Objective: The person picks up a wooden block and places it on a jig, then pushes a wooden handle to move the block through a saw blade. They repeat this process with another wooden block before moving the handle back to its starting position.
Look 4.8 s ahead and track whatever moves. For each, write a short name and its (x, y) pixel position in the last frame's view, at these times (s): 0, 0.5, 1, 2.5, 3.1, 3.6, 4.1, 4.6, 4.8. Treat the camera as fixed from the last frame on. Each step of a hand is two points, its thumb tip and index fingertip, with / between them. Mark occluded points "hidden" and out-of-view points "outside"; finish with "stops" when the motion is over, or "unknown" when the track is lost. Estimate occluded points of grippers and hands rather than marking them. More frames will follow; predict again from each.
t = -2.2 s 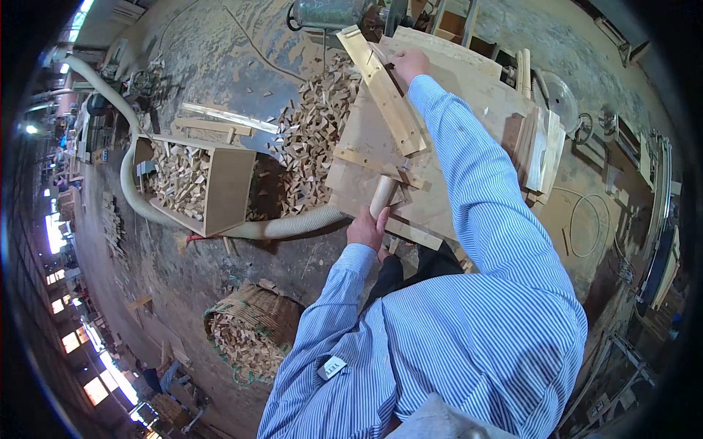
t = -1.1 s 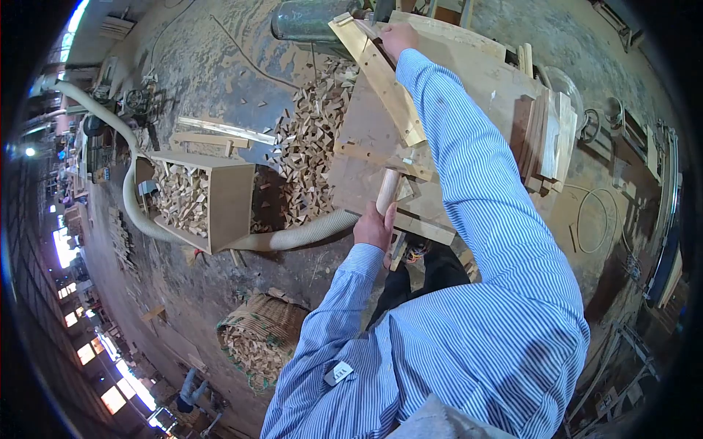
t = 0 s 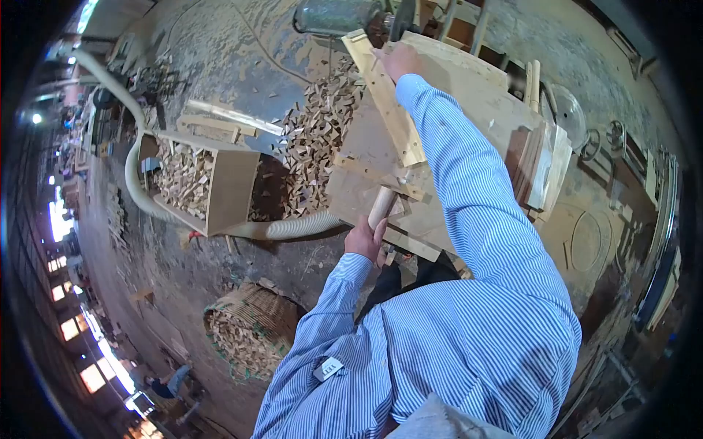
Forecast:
sliding wooden jig with handle: (423, 167) (422, 184) (419, 183) (425, 191) (422, 192) (397, 224) (386, 227) stops
small wooden block: (380, 52) (482, 112) hidden hidden hidden hidden hidden hidden hidden
left hand: (386, 222)/(369, 224) (371, 243)/(358, 242) (368, 255)/(358, 249) (375, 338)/(374, 333) (360, 332)/(361, 333) (331, 329)/(333, 329) (320, 324)/(323, 325) (318, 323)/(319, 323) (315, 323)/(317, 323)
right hand: (378, 51)/(394, 54) (468, 102)/(468, 99) (286, 243)/(286, 226) (334, 262)/(340, 251) (335, 259)/(338, 249) (324, 277)/(328, 263) (322, 274)/(327, 261) (324, 271)/(329, 259) (325, 269)/(330, 257)

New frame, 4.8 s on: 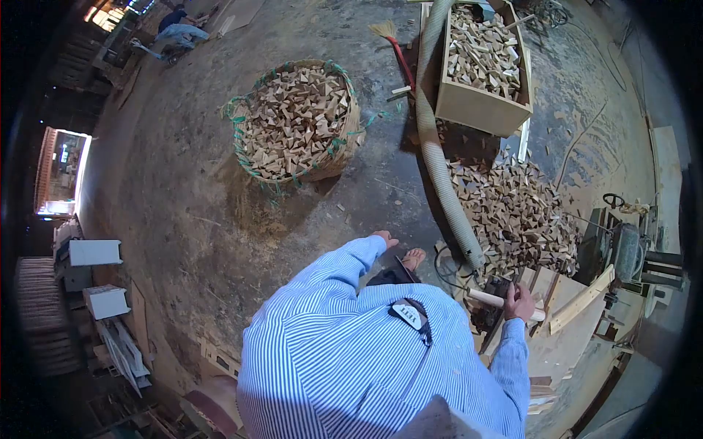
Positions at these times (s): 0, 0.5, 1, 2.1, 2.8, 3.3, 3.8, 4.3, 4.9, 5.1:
sliding wooden jig with handle: (551, 335) (554, 342) (548, 346) (547, 356) (547, 356) (553, 347) (552, 339) (555, 339) (571, 344) (575, 345)
long wooden block with white face: (536, 401) (536, 401) (536, 401) (538, 405) (538, 402) (565, 346) (587, 308) (592, 307) (601, 310) (604, 312)
left hand: (398, 243)/(388, 240) (405, 252)/(394, 248) (412, 256)/(401, 252) (449, 264)/(444, 255) (449, 257)/(443, 246) (514, 306)/(511, 298) (518, 317)/(511, 302) (522, 319)/(515, 303) (542, 323)/(537, 309) (548, 325)/(543, 311)
right hand: (513, 287)/(518, 287) (513, 288)/(519, 286) (523, 304)/(531, 301) (527, 406)/(528, 416) (526, 400)/(529, 405) (553, 359)/(558, 361) (582, 320)/(580, 320) (587, 318)/(588, 316) (598, 320)/(597, 318) (602, 323)/(600, 321)

